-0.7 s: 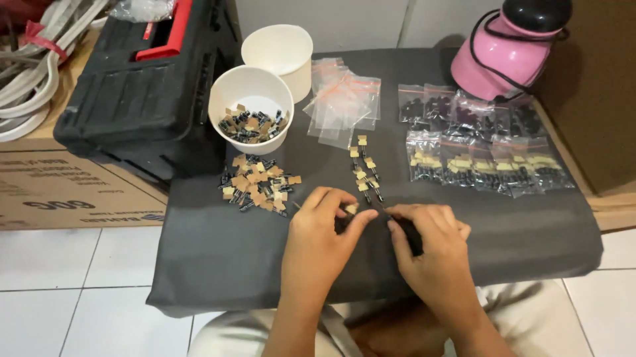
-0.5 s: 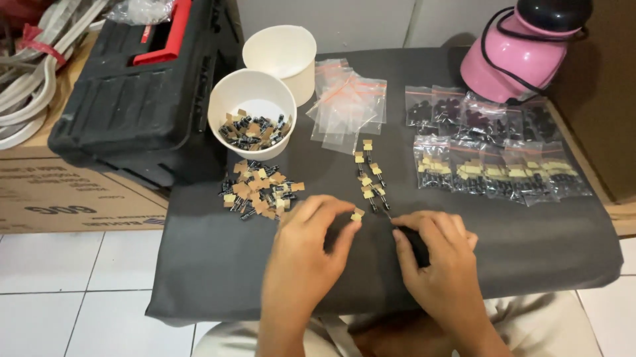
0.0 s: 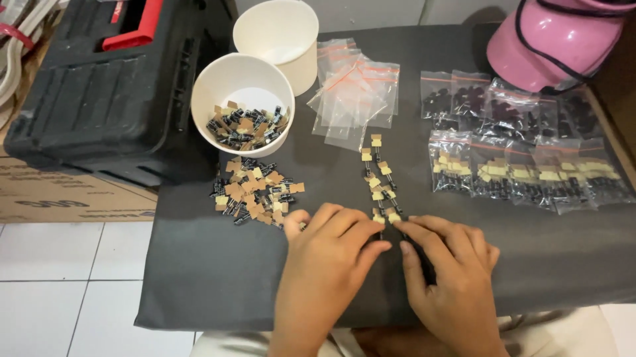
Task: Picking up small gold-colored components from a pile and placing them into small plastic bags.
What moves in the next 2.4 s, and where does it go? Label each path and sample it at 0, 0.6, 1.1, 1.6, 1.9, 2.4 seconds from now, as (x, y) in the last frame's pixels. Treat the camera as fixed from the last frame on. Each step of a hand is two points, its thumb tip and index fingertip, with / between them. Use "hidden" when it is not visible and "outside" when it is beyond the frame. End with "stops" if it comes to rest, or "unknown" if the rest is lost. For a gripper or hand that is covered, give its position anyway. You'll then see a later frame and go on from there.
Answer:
small gold component with black capacitor: hidden (300, 231) (294, 228) (285, 231) (280, 238) hidden
left hand: (386, 241)/(381, 231) (265, 238)/(256, 212) (309, 252)/(307, 236) (301, 255)/(299, 241) (292, 250)/(289, 228) (313, 252)/(314, 229)
right hand: (408, 245)/(401, 227) (388, 257)/(383, 225) (306, 210)/(300, 188) (287, 207)/(285, 204) (304, 200)/(298, 200) (345, 207)/(323, 218)

